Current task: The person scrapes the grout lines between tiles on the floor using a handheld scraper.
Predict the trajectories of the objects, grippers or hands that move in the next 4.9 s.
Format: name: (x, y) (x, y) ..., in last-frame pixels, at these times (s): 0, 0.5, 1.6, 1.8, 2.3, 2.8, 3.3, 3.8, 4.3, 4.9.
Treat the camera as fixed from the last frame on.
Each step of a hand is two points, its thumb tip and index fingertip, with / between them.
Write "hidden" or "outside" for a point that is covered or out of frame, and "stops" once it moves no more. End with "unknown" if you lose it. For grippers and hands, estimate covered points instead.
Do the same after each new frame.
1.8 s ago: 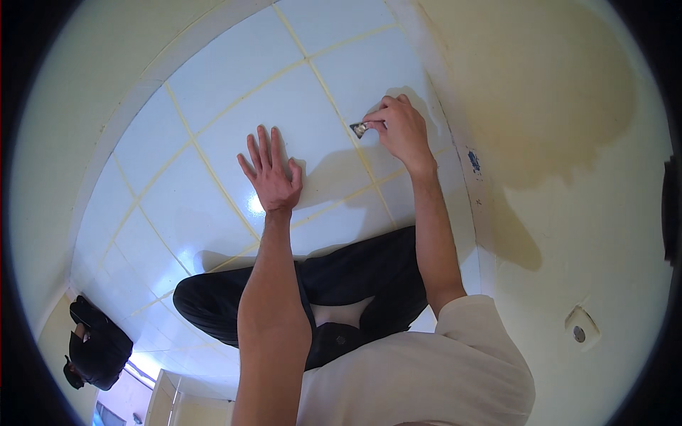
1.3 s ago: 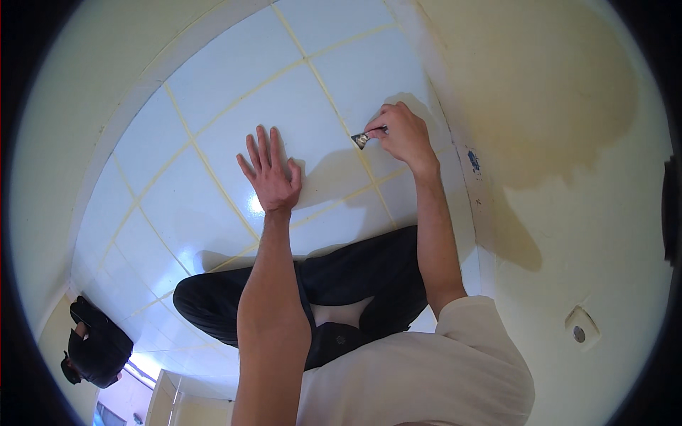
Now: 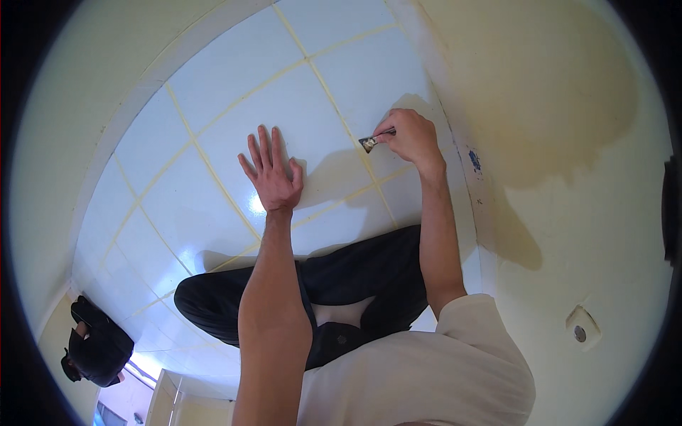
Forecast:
small metal scraper: (374, 141) (371, 147) (368, 140) (371, 138) (369, 134) (366, 131) (365, 129) (361, 133) (355, 129) (354, 127)
right hand: (380, 140)/(378, 137) (379, 145)/(377, 143) (377, 137)/(380, 133) (377, 138)/(380, 134) (375, 135)/(380, 132) (374, 131)/(377, 129) (372, 128)/(376, 125) (369, 133)/(372, 129) (366, 127)/(369, 125) (363, 124)/(364, 124)

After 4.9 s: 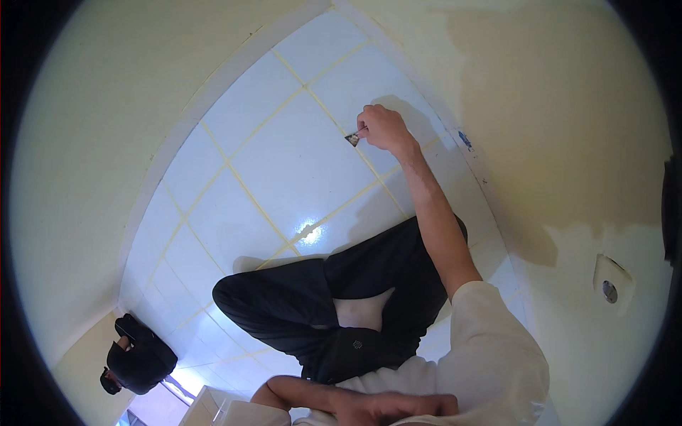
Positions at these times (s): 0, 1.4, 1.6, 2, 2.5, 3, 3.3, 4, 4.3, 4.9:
small metal scraper: (357, 136) (355, 119) (349, 123) (352, 119) (349, 116) (350, 114) (354, 118) (352, 116) (354, 115) (361, 124)
left hand: outside (291, 156)/(292, 152) (292, 161)/(293, 153) (298, 157)/(288, 141) stops
right hand: (364, 133)/(365, 132) (358, 128)/(365, 124) (348, 129)/(357, 127) (353, 129)/(361, 128) (350, 123)/(356, 121) (352, 124)/(357, 122) (355, 124)/(362, 127) (354, 124)/(362, 128) (356, 124)/(362, 127) (367, 129)/(373, 130)

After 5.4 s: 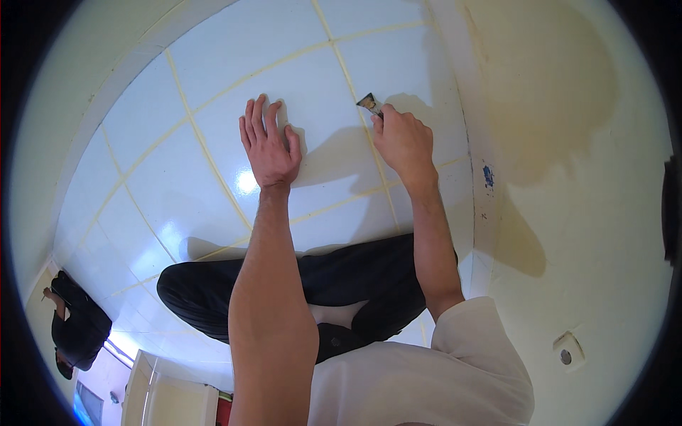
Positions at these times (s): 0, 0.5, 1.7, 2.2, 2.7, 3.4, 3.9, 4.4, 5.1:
small metal scraper: (375, 109) (367, 103) (358, 110) (354, 104) (355, 103) (353, 103) (352, 97) (354, 97) (349, 101)
right hand: (375, 120)/(385, 126) (368, 115)/(378, 122) (355, 120)/(366, 132) (352, 115)/(362, 127) (354, 113)/(363, 126) (353, 110)/(363, 125) stops

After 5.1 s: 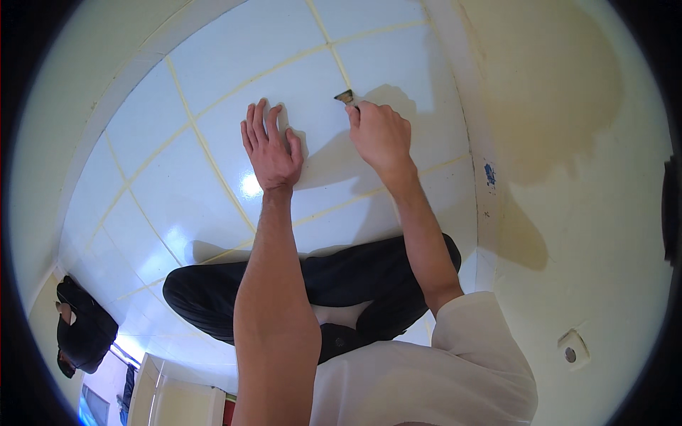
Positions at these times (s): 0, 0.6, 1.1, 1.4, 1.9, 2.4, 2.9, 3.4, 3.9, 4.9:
small metal scraper: (350, 102) (375, 96) (374, 100) (371, 100) stops
right hand: (353, 108)/(363, 123) (380, 106)/(390, 102) (377, 114)/(386, 107) (371, 110)/(379, 110) (369, 109)/(378, 110) (370, 105)/(377, 106) (369, 106)/(376, 108) (368, 106)/(375, 105) (367, 109)/(373, 109) (368, 109)/(374, 112)

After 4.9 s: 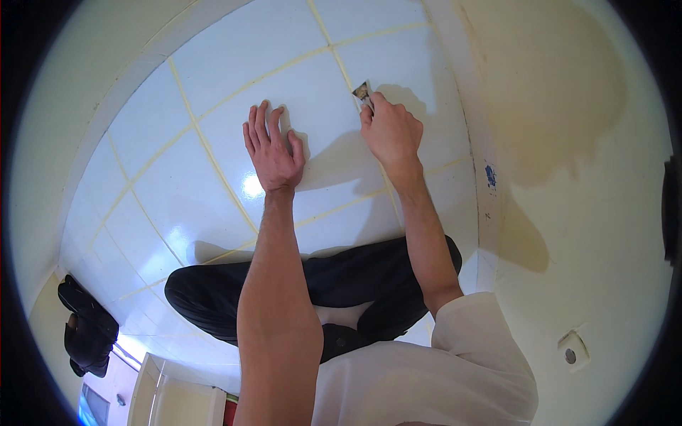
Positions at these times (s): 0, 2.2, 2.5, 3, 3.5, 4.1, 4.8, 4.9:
right hand: (367, 111)/(374, 114) (364, 109)/(374, 114) (361, 114)/(370, 117) (357, 109)/(366, 120) (357, 112)/(365, 123) (380, 101)/(387, 94) (380, 118)/(378, 95) (380, 117)/(378, 93)

